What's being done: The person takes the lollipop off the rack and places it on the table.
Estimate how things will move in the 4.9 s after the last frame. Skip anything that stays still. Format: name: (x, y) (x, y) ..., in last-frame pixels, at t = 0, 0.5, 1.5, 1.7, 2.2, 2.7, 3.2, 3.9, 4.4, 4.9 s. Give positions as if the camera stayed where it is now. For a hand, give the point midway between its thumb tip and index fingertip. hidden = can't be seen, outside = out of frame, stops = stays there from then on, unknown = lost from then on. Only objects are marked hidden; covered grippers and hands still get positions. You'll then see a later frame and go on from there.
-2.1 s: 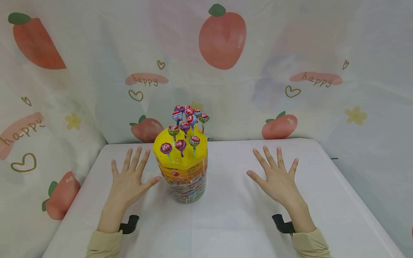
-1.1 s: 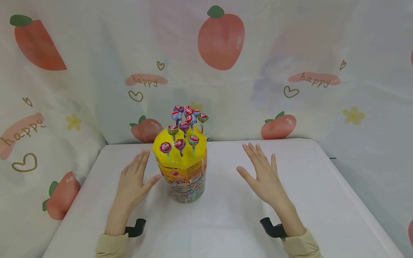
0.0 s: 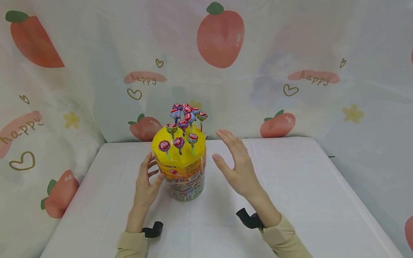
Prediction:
green lollipop with green stick: (192, 140) (192, 140) (193, 140) (192, 140) (196, 135) (213, 139) (220, 148) (225, 154) (222, 160) (223, 167)
right hand: (223, 145) (214, 141) (200, 141) (200, 141) (204, 135) (221, 138) (228, 146) (232, 153) (231, 158) (231, 163)

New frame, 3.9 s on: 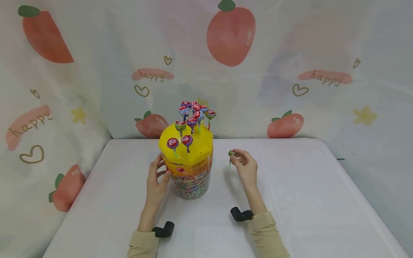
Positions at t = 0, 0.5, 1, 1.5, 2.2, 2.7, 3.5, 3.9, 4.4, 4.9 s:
green lollipop with green stick: (232, 154) (229, 160) (229, 166) stops
right hand: (239, 153) (237, 158) (237, 163) (237, 164) (240, 156) (231, 151) (212, 151) (202, 145) (197, 142) (195, 142)

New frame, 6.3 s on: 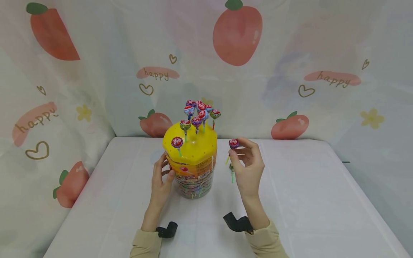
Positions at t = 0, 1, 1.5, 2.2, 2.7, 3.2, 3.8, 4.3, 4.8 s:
purple lollipop with yellow stick: (234, 145) (244, 151) (242, 156) (239, 164) (239, 166) stops
right hand: (241, 144) (251, 151) (249, 156) (247, 165) (247, 165) (249, 165) (249, 156) (243, 153) (223, 158)

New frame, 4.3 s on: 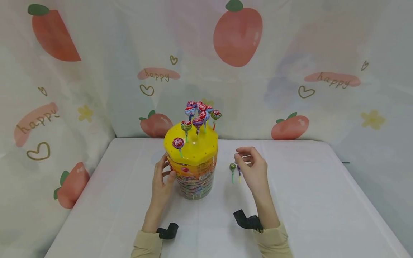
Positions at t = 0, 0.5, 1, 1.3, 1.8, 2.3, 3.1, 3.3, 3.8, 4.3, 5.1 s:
purple lollipop with green stick: (178, 143) (178, 143) (178, 143) (178, 143) (178, 143) (178, 144) (179, 142) (182, 140) (200, 143) (221, 149) (243, 152)
right hand: (243, 153) (224, 158) (210, 154) (203, 150) (193, 148) (189, 146) (188, 143) (190, 141) (208, 143) (228, 150) (249, 152)

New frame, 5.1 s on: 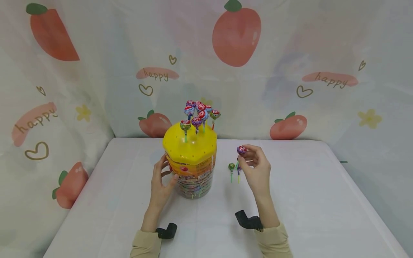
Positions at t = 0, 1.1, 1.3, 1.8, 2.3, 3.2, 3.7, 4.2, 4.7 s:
purple lollipop with green stick: (241, 151) (246, 162) (246, 163) (246, 165) (245, 167) (247, 171) stops
right hand: (247, 151) (254, 162) (254, 164) (254, 166) (255, 167) (258, 159) (254, 152) (243, 145) (236, 132)

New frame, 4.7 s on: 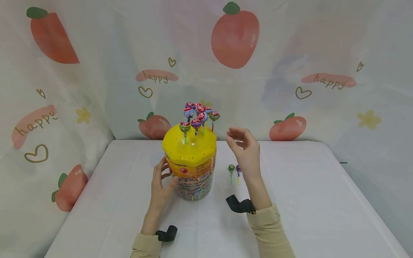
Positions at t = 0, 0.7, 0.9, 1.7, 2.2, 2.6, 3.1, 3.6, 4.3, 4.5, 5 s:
green lollipop with red stick: (214, 117) (214, 117) (214, 118) (214, 115) (220, 114) (230, 127) (242, 143) (247, 151) (253, 162) (255, 165) (256, 170)
right hand: (235, 133) (224, 122) (222, 122) (221, 120) (226, 120) (235, 132) (247, 147) (252, 156) (260, 166) (262, 170) (263, 174)

